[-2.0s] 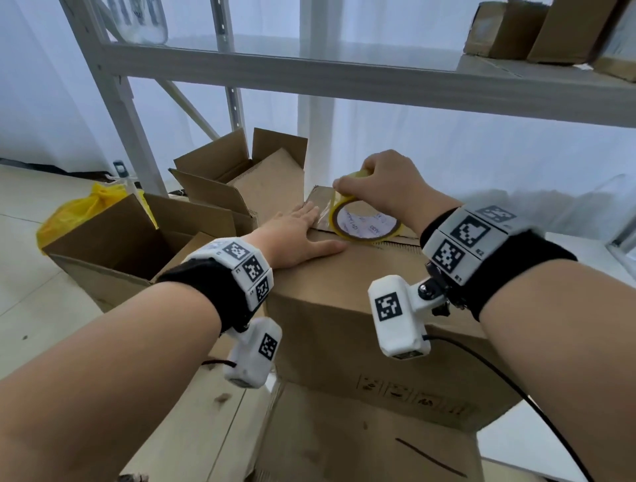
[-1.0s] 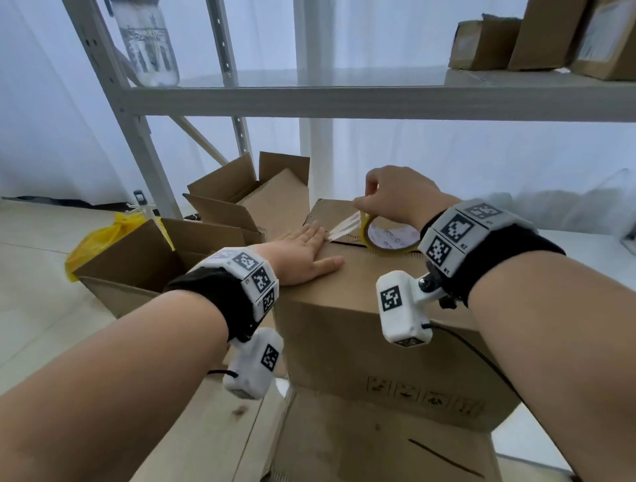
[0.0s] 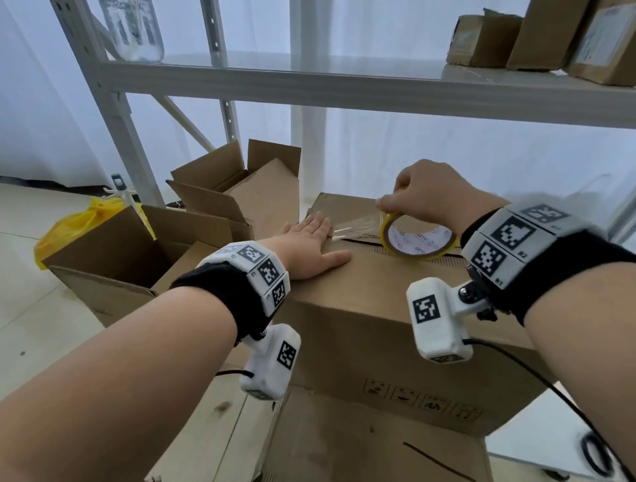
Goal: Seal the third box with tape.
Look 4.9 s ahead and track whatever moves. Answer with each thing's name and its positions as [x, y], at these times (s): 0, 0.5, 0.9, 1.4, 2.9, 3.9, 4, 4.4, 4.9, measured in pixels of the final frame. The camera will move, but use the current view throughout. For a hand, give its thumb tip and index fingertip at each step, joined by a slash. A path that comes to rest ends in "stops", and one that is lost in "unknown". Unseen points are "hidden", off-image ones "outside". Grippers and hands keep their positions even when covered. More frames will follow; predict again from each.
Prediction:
large brown cardboard box: [383, 316] [378, 317] [380, 316] [387, 319] [381, 317] [357, 309] [357, 310] [362, 312] [367, 312]
yellowish roll of clear tape: [417, 232] [416, 235] [413, 236] [442, 232] [428, 227] [417, 231] [417, 231] [418, 232] [442, 238]
left hand: [349, 252]/[329, 219] [331, 252]/[316, 243] [353, 257]/[329, 221] [364, 259]/[341, 221] [368, 259]/[341, 222] [321, 248]/[294, 216] [320, 247]/[288, 215] [375, 256]/[344, 223] [377, 256]/[344, 222]
right hand: [377, 201]/[393, 203] [379, 200]/[396, 202] [382, 199]/[397, 204] [391, 206]/[426, 210] [393, 194]/[423, 205] [389, 209]/[410, 208] [389, 209]/[410, 208] [391, 191]/[401, 197] [403, 208]/[419, 205]

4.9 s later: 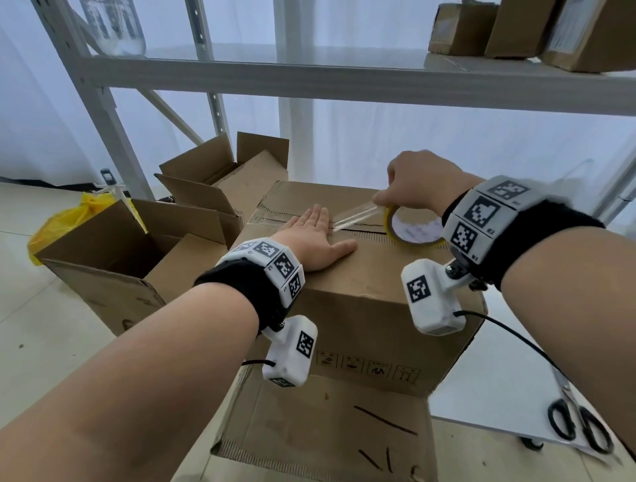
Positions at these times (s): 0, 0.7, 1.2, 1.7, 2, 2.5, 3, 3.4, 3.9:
large brown cardboard box: [346, 294] [342, 295] [343, 300] [336, 317] [331, 319] [333, 319] [336, 318] [337, 318] [333, 321]
yellowish roll of clear tape: [414, 223] [415, 219] [415, 214] [391, 232] [396, 238] [446, 234] [441, 235] [442, 237] [436, 238]
left hand: [353, 241]/[324, 210] [368, 246]/[333, 212] [360, 248]/[328, 216] [348, 259]/[320, 224] [346, 262]/[316, 225] [358, 262]/[322, 223] [399, 269]/[363, 227] [375, 270]/[331, 225] [395, 281]/[359, 232]
right hand: [377, 195]/[393, 191] [375, 176]/[402, 186] [424, 224]/[429, 217] [394, 226]/[389, 173] [359, 197]/[391, 190] [408, 216]/[422, 206] [407, 217]/[423, 209] [411, 217]/[425, 208] [402, 211]/[419, 207]

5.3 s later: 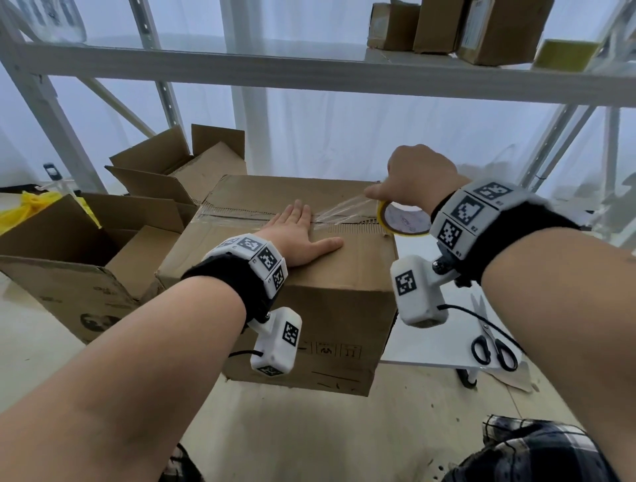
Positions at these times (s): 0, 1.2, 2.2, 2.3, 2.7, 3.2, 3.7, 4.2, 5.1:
large brown cardboard box: [293, 283] [297, 285] [272, 283] [258, 283] [253, 278] [266, 274] [266, 282] [286, 281] [284, 282]
yellowish roll of clear tape: [405, 213] [419, 219] [395, 233] [378, 233] [381, 228] [403, 241] [393, 251] [410, 249] [401, 257]
left hand: [340, 240]/[307, 206] [355, 243]/[323, 206] [319, 245]/[295, 206] [306, 243]/[281, 206] [356, 242]/[322, 205] [371, 242]/[334, 207] [312, 232]/[292, 205] [332, 234]/[305, 207] [225, 237]/[171, 235]
right hand: [370, 190]/[399, 187] [377, 198]/[413, 195] [345, 210]/[379, 210] [331, 210]/[362, 212] [332, 202]/[357, 201] [359, 208]/[394, 223] [354, 211]/[386, 227] [365, 214]/[408, 227] [381, 213]/[390, 228]

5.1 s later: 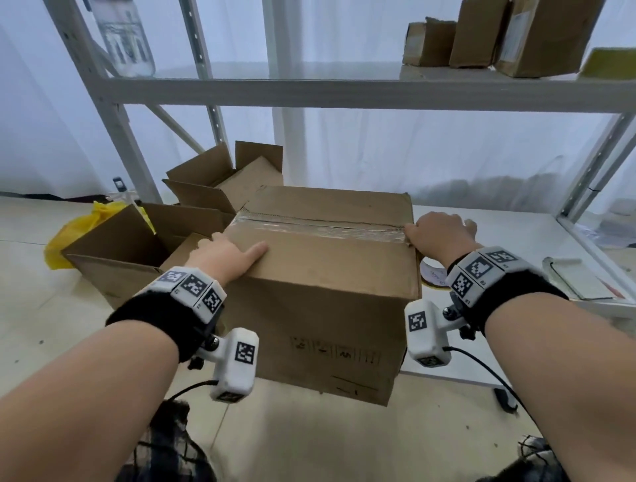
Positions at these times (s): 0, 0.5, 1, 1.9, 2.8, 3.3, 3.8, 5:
large brown cardboard box: [318, 288] [320, 272] [337, 243] [337, 230] [357, 236] [356, 239] [356, 238] [355, 234]
yellowish roll of clear tape: [434, 268] [452, 283] [427, 309] [386, 269] [351, 278] [366, 284] [359, 294] [356, 301]
left hand: [266, 244]/[218, 241] [278, 198]/[228, 182] [335, 195]/[312, 160] [321, 205]/[279, 190] [351, 232]/[361, 221] [353, 233]/[360, 226] [366, 241]/[370, 217] [365, 239]/[374, 214]
right hand: [414, 224]/[423, 239] [418, 243]/[436, 259] [416, 251]/[434, 270] [383, 203]/[420, 191] [358, 252]/[357, 266] [359, 253]/[366, 267] [358, 264]/[359, 280] [346, 283]/[357, 297]

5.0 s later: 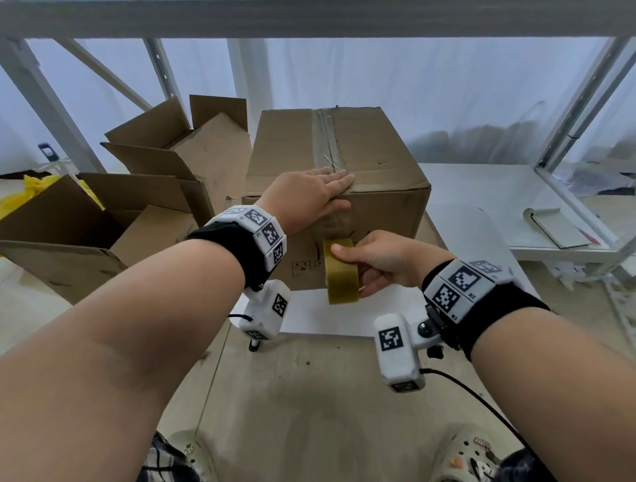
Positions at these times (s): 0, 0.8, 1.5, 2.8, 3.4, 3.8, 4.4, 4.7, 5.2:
large brown cardboard box: [336, 194] [332, 193] [332, 193] [331, 186] stops
yellowish roll of clear tape: [341, 270] [336, 262] [331, 254] [331, 254] [332, 253] [334, 252] [332, 257] [329, 257] [314, 282]
black-handled scissors: hidden [532, 313] [503, 300] [365, 202] [407, 230] [395, 221] [376, 221] [379, 220] [401, 243]
left hand: [348, 198]/[357, 168] [454, 224]/[442, 223] [445, 266]/[439, 268] [296, 205]/[266, 171] [328, 217]/[316, 208] [325, 213]/[326, 222] [324, 219]/[325, 226] [324, 219]/[324, 228] [322, 247]/[322, 248]
right hand: [329, 251]/[342, 265] [508, 271]/[515, 285] [497, 313]/[504, 309] [361, 229]/[374, 208] [404, 250]/[411, 236] [397, 239]/[399, 224] [378, 238]/[377, 225] [383, 237]/[381, 224] [408, 263]/[409, 252]

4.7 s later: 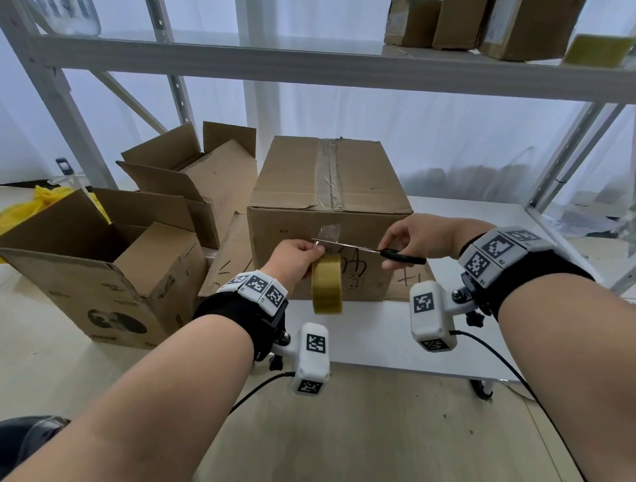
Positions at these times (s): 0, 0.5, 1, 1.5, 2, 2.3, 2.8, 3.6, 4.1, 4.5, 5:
large brown cardboard box: [329, 215] [329, 215] [329, 215] [329, 215] [329, 215] [329, 215] [330, 214] [328, 215] [326, 216] [331, 198] [342, 281]
yellowish roll of clear tape: [327, 283] [311, 307] [421, 317] [479, 287] [469, 257] [474, 262] [467, 264] [457, 267] stops
black-handled scissors: [376, 251] [396, 274] [500, 323] [492, 331] [492, 331] [492, 331] hidden hidden hidden hidden hidden
left hand: [324, 247]/[323, 255] [321, 273]/[321, 275] [444, 295]/[440, 291] [491, 277]/[496, 246] [480, 269]/[490, 241] [462, 250]/[472, 222] [326, 184]/[325, 176] [311, 210]/[315, 189] [287, 192]/[258, 199] [266, 263]/[228, 235] [215, 93]/[223, 150]
right hand: [378, 268]/[377, 255] [401, 294]/[403, 283] [497, 328]/[519, 337] [501, 310]/[507, 316] [504, 296]/[498, 296] [478, 267]/[474, 271] [346, 203]/[339, 188] [309, 223]/[321, 193] [340, 181]/[352, 186] [383, 180]/[424, 196] [478, 143]/[455, 178]

